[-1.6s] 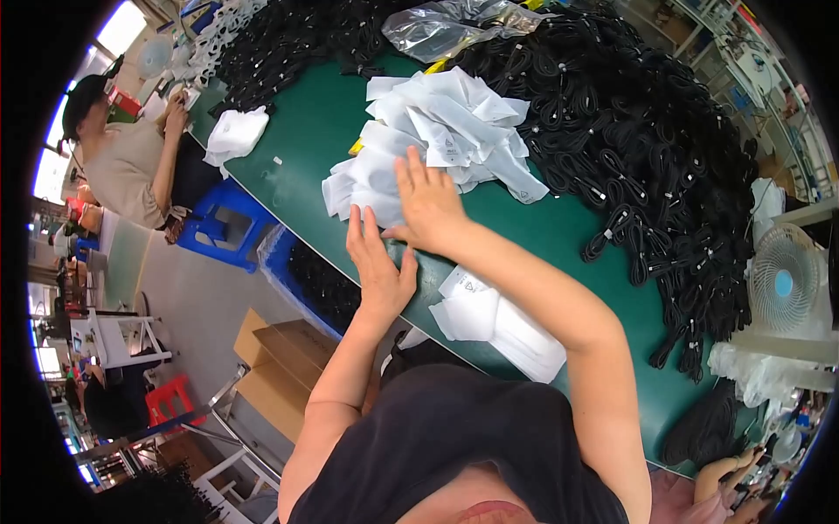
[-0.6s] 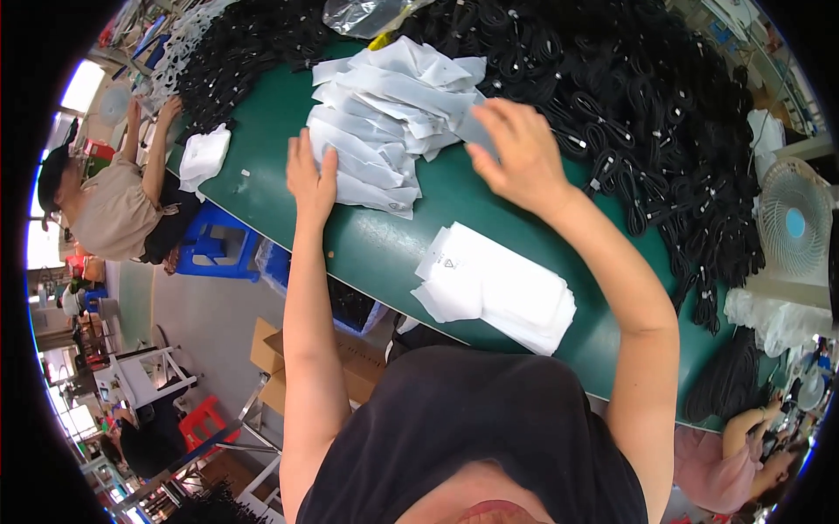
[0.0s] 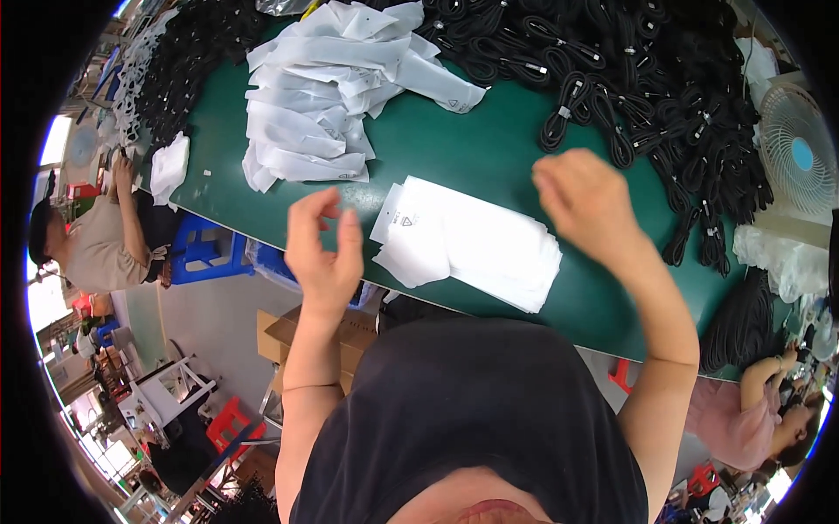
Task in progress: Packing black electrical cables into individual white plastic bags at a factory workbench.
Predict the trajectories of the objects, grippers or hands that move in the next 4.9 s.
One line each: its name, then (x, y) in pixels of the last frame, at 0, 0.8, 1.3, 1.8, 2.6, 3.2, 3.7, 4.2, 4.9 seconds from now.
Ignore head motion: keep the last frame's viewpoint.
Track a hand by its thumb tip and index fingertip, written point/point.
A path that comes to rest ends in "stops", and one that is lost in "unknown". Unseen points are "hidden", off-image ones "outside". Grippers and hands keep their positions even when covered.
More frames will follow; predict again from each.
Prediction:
coiled black cable: (562, 111) (562, 111) (562, 111) (562, 111) (562, 111) (574, 126) (556, 249) (580, 267) (559, 275)
left hand: (345, 213)/(331, 191) (405, 240)/(402, 226) (480, 271)/(495, 213) (478, 297)/(526, 235) (482, 286)/(505, 216) (502, 301)/(520, 234) (501, 293)/(512, 241) (509, 249)/(513, 242) (510, 245)/(515, 238)
right hand: (545, 179)/(545, 169) (482, 258)/(466, 247) (524, 276)/(521, 248) (564, 256)/(579, 207) (541, 281)/(539, 231) (567, 148)/(590, 111) (560, 273)/(559, 229) (582, 287)/(587, 257) (570, 300)/(557, 281)

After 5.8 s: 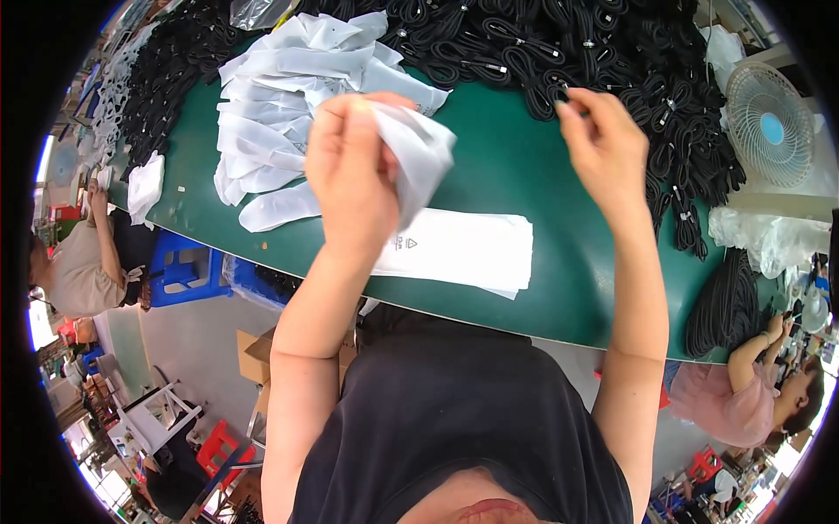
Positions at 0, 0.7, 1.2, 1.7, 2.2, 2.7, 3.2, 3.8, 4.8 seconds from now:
white plastic bag: (414, 157) (375, 120) (375, 120) (375, 120) (375, 120) (375, 120) (375, 120) hidden hidden
coiled black cable: (543, 86) (520, 124) (568, 249) (559, 256) (531, 264) (515, 277) (522, 271) hidden hidden
white plastic bag: (448, 249) (448, 249) (452, 244) (448, 247) (453, 246) (453, 249) (471, 233) (368, 122) (368, 122)
coiled black cable: hidden hidden hidden hidden hidden hidden (543, 92) (533, 79) (533, 253)
left hand: (355, 108)/(370, 108) (485, 252)/(490, 240) (465, 249)/(471, 240) (475, 246)/(476, 240) (473, 249)/(475, 243) (473, 246)/(473, 238) (496, 257)/(498, 252) (305, 103)/(306, 96) (476, 239)/(478, 233)
right hand: (555, 114)/(566, 91) (534, 141)/(531, 114) (577, 273)/(583, 254) (568, 279)/(576, 261) (541, 295)/(539, 278) (531, 308)/(527, 299) (507, 303)/(517, 269) (530, 104)/(530, 73) (549, 283)/(555, 265)

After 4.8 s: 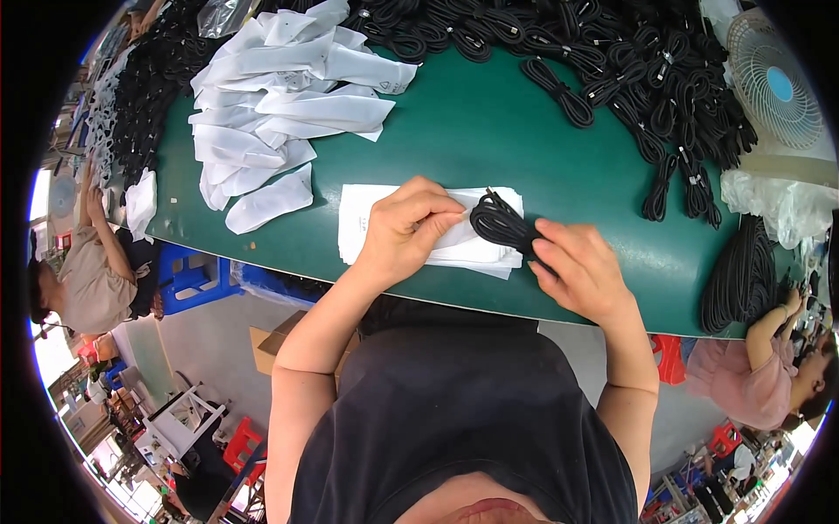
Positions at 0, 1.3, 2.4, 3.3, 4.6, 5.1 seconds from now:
coiled black cable: (514, 231) (510, 250) (482, 245) hidden hidden hidden
white plastic bag: (435, 227) (440, 227) (455, 234) (324, 81) stops
coiled black cable: (557, 92) (557, 92) (557, 92) (491, 93) (524, 224) (444, 207)
white plastic bag: hidden hidden hidden (430, 225) (446, 194) (431, 211)
left hand: (457, 218)/(459, 212) (448, 221)/(449, 213) (466, 228)/(460, 222) (469, 232)/(476, 216) (468, 232)/(469, 222) (433, 203)/(431, 198)
right hand: (541, 260)/(543, 241) (525, 271)/(531, 239) (470, 276)/(482, 196) (501, 116)/(520, 99) (531, 256)/(536, 235) (515, 179)/(537, 128)

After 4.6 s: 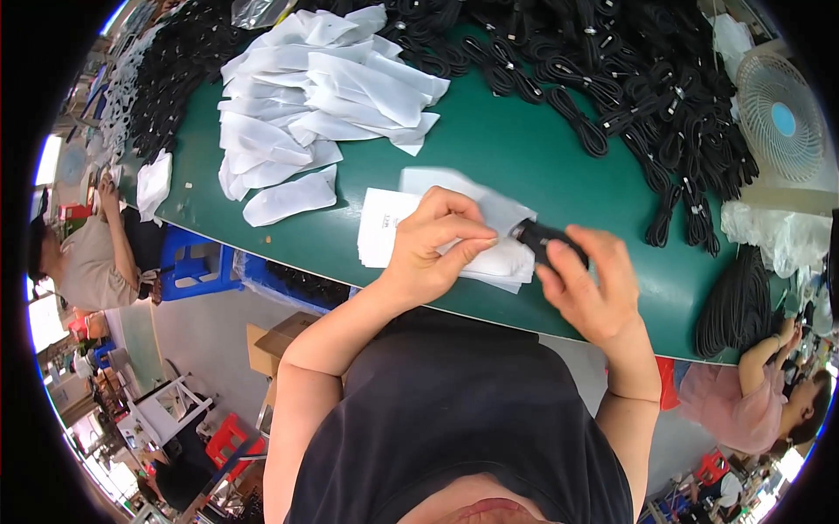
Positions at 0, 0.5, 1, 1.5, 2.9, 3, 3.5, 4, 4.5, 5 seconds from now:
coiled black cable: (540, 241) (475, 217) (445, 164) hidden hidden hidden hidden hidden hidden hidden
white plastic bag: (469, 207) (466, 219) (433, 184) (350, 135) (350, 135) (350, 135) (350, 135) hidden hidden hidden
coiled black cable: (506, 71) (506, 71) (506, 71) (500, 69) (535, 265) (535, 255) (483, 253) hidden hidden hidden
white plastic bag: hidden hidden hidden (446, 235) (460, 231) (462, 229) (484, 257) (310, 140) stops
coiled black cable: hidden hidden hidden hidden (523, 82) (523, 82) (523, 82) (524, 83) (573, 207) (540, 263)
left hand: (486, 244)/(489, 235) (467, 212)/(467, 207) (398, 141)/(407, 141) (307, 159)/(286, 142) (472, 239)/(474, 233) (474, 242)/(476, 236) (449, 227)/(445, 218) (276, 152)/(263, 145) (489, 235)/(489, 230) (481, 231)/(483, 225)
right hand: (544, 271)/(553, 251) (539, 198)/(564, 154) (471, 187)/(480, 172) (499, 97)/(515, 92) (557, 289)/(551, 278) (552, 287)/(543, 275) (533, 256)/(550, 207) (533, 105)/(535, 82) (592, 232)/(597, 209) (556, 288)/(555, 280)

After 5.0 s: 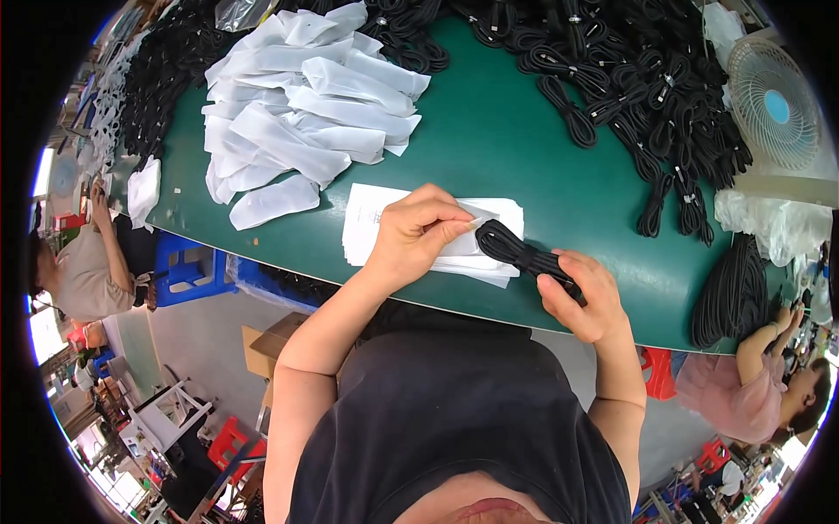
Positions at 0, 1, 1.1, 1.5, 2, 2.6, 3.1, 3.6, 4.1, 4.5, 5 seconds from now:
white plastic bag: (448, 228) (295, 115) stops
coiled black cable: hidden hidden hidden (455, 74) (577, 188) (523, 257) hidden hidden hidden hidden hidden
white plastic bag: hidden (432, 231) (432, 231) (432, 231) (438, 232) (449, 232) (499, 219) (378, 28) stops
coiled black cable: hidden hidden hidden hidden (554, 122) (554, 122) (554, 122) (552, 114) (552, 203) (537, 243) hidden
white plastic bag: hidden hidden hidden hidden hidden hidden hidden (435, 231) (439, 232) (448, 229) (503, 248)
left hand: (466, 226)/(467, 220) (248, 111)/(250, 103) (245, 119)/(238, 114) (400, 197)/(400, 180) (475, 236)/(477, 228) (471, 237)/(468, 231) (473, 183)/(467, 184) (322, 35)/(316, 31) (470, 233)/(471, 231) (468, 234)/(470, 228) (482, 199)/(482, 195)
right hand: (545, 282)/(543, 274) (497, 110)/(504, 88) (451, 80)/(465, 55) (474, 87)/(474, 67) (593, 205)/(598, 189) (540, 265)/(538, 249) (521, 245)/(579, 166) (551, 144)/(564, 117) (561, 224)/(564, 194) (553, 262)/(550, 239) (547, 301)/(574, 200)

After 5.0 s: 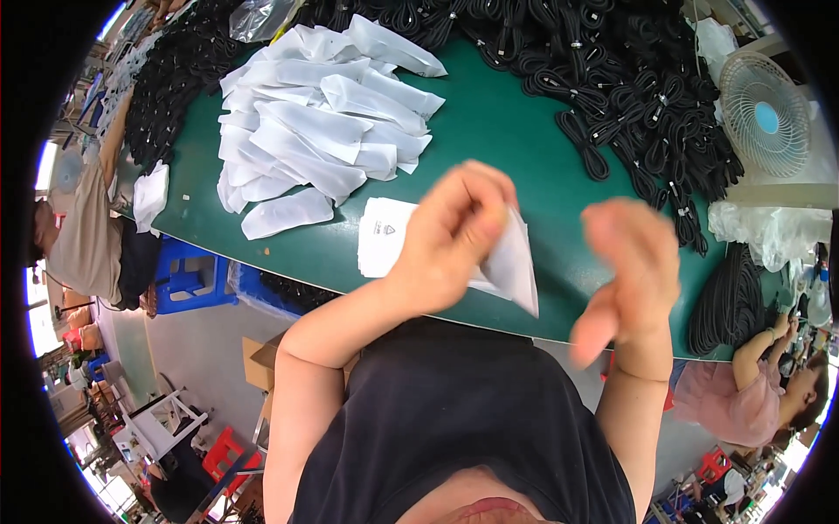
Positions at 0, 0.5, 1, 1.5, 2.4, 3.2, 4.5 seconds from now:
white plastic bag: (511, 259) (399, 49) (399, 49) (399, 49) (399, 49) (399, 49) hidden
coiled black cable: (582, 144) (570, 148) (554, 237) (527, 270) (532, 254) hidden hidden
white plastic bag: hidden (448, 242) (452, 244) (453, 243) (449, 243) (483, 155) (402, 44)
white plastic bag: hidden hidden hidden hidden hidden (436, 244) (459, 242)
left hand: (497, 212)/(496, 209) (407, 134)/(402, 118) (474, 239)/(474, 234) (474, 233)/(471, 230) (468, 236)/(466, 230) (432, 115)/(439, 117) (478, 236)/(478, 232)
right hand: (558, 304)/(582, 212) (569, 171)/(581, 144) (569, 259)/(570, 235) (556, 296)/(538, 287) (548, 271)/(559, 239) (583, 186)/(597, 149) (549, 284)/(558, 266)

